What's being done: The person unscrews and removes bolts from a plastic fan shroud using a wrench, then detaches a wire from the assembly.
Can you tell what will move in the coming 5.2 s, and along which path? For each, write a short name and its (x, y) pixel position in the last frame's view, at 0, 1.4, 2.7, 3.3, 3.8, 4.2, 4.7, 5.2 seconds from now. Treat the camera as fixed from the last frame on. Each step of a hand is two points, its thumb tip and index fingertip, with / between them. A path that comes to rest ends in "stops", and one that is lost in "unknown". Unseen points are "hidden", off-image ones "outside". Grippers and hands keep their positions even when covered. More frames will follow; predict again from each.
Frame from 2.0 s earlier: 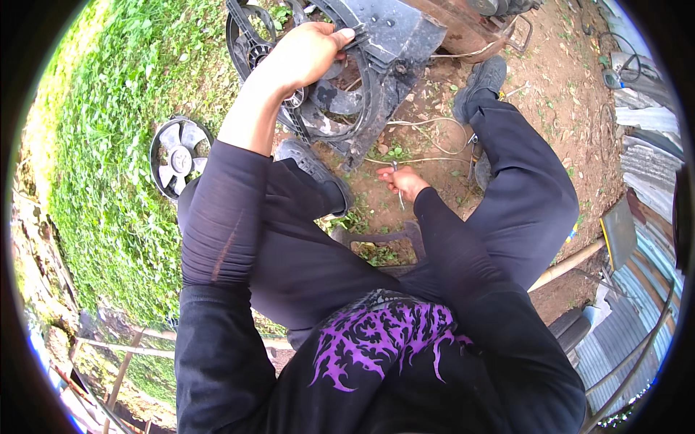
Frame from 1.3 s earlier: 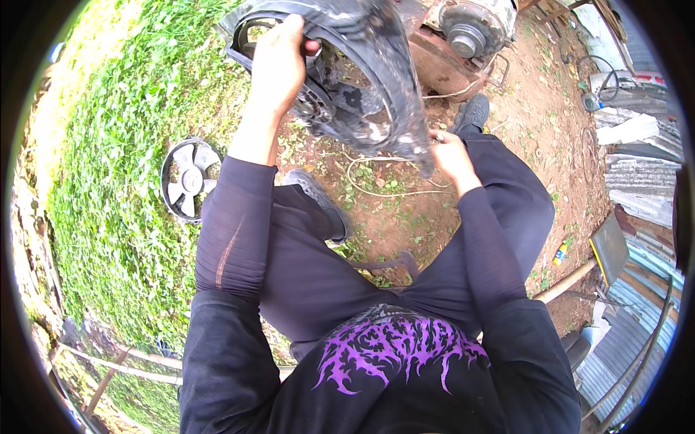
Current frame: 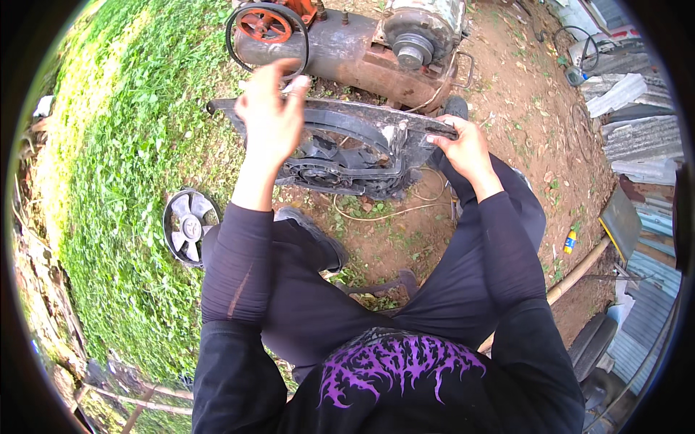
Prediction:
black plastic fan shroud: (342, 146) (334, 154) (331, 154) (333, 154) (330, 157) (326, 159) (326, 157) (334, 159)
metal wrench: (443, 125) (432, 102) (435, 126) (429, 118) (390, 119) (351, 122) (389, 143) (441, 140)
left hand: (304, 79)/(293, 65) (354, 104)/(354, 103) (348, 111)/(351, 104) (346, 110)/(352, 106) (347, 113)/(353, 110) (346, 112)/(353, 107) (346, 114)/(354, 107) (343, 121)/(351, 115)
right hand: (432, 139)/(434, 125) (438, 78)/(435, 79) (484, 90)/(482, 121) (464, 75)/(468, 104) (379, 79)/(399, 107) (356, 118)/(380, 149) (387, 140)/(392, 129) (499, 110)/(483, 139)

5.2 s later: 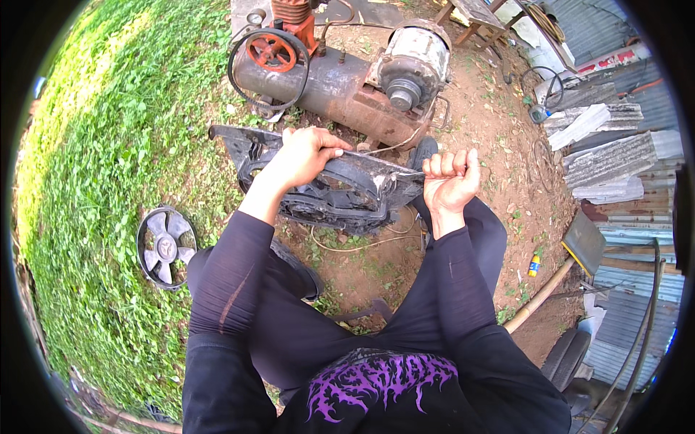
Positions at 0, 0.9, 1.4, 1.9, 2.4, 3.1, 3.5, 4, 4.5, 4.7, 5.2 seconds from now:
black plastic fan shroud: (328, 187) (312, 183) (321, 183) stops
metal wrench: (425, 174) (426, 171) (426, 170) (421, 170) (422, 172) (423, 176) (405, 183) (377, 194) (425, 175) (417, 172) (380, 190)
right hand: (475, 149)/(461, 173) (320, 186)/(334, 187) (483, 145)/(464, 155) (472, 154)/(456, 165) (335, 172)/(339, 179) (471, 159)/(460, 176) (403, 145)/(399, 161) (380, 198)/(387, 214) (468, 158)/(462, 175) (456, 149)/(453, 168) (330, 222)/(341, 224)

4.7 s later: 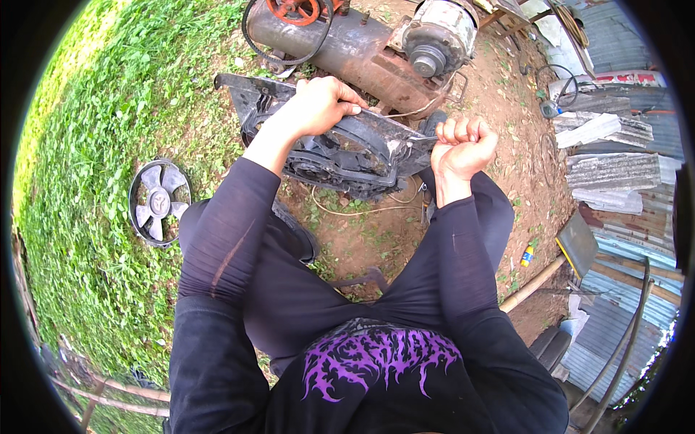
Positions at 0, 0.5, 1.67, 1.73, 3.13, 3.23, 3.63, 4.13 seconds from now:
metal wrench: (437, 138) (397, 150) (440, 140) (440, 140) (390, 161) (399, 157) (445, 142) (429, 139)
right hand: (478, 121)/(473, 140) (341, 179)/(352, 181) (489, 129)/(482, 145) (487, 127)/(479, 143) (335, 188)/(344, 184) (337, 176)/(338, 169) (504, 123)/(484, 138) (474, 106)/(467, 131)

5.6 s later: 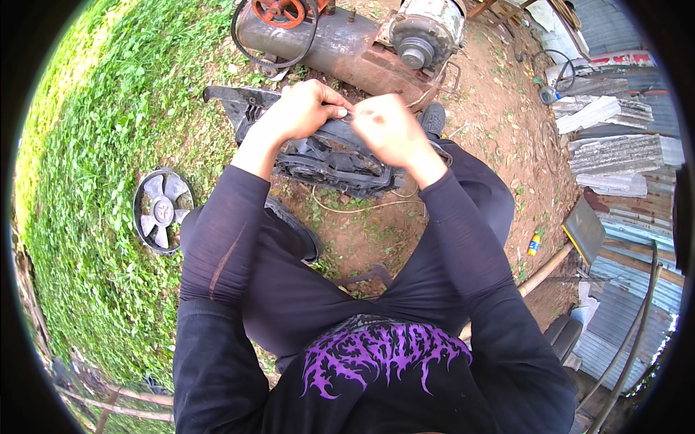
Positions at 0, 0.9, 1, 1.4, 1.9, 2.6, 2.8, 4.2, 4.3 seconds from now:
metal wrench: hidden hidden (432, 144) (416, 138) (385, 169) (382, 174) hidden (435, 140) (436, 139)
right hand: (360, 127)/(368, 137) (406, 160)/(405, 176) (486, 128)/(474, 150) (456, 107)/(458, 128) (352, 213)/(357, 208) (341, 218)/(341, 204) (341, 212)/(342, 187) (459, 132)/(453, 131) (456, 131)/(449, 131)

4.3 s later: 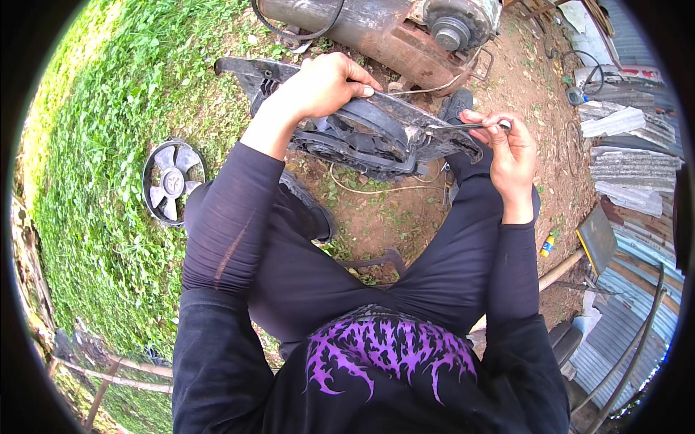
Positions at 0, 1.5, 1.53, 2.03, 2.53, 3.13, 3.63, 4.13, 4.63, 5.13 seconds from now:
metal wrench: (468, 127) (468, 131) (468, 131) (465, 132) (415, 141) (476, 132) (456, 122) (408, 157) (476, 138) (438, 118)
right hand: (490, 121)/(483, 120) (493, 125)/(488, 124) (493, 124)/(488, 123) (487, 128)/(483, 127) (360, 170)/(364, 168) (503, 128)/(502, 124) (467, 112)/(462, 110) (369, 195)/(372, 194) (500, 133)/(497, 136) (442, 113)/(436, 112)

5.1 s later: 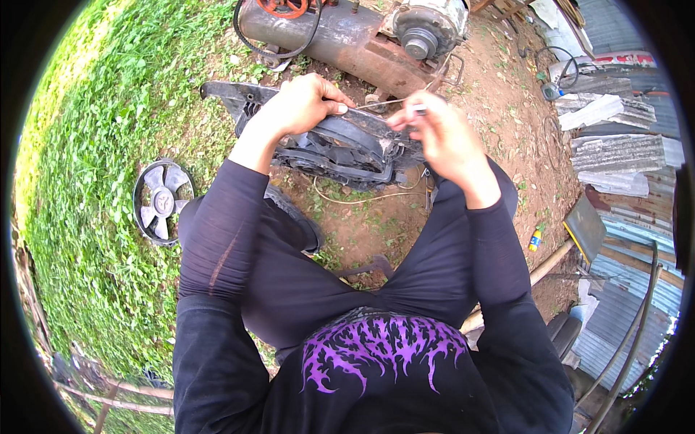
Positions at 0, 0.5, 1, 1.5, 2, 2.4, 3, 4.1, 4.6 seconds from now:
metal wrench: (410, 122) (396, 138) (384, 152) (409, 144) (435, 136) (433, 134) (418, 128) (381, 212) (448, 139)
right hand: (414, 117)/(408, 116) (348, 187)/(346, 178) (344, 183)/(333, 182) (326, 163)/(316, 154) (487, 116)/(479, 132) (479, 114)/(475, 130) (447, 94)/(449, 112) (353, 234)/(347, 224) (500, 121)/(486, 120)

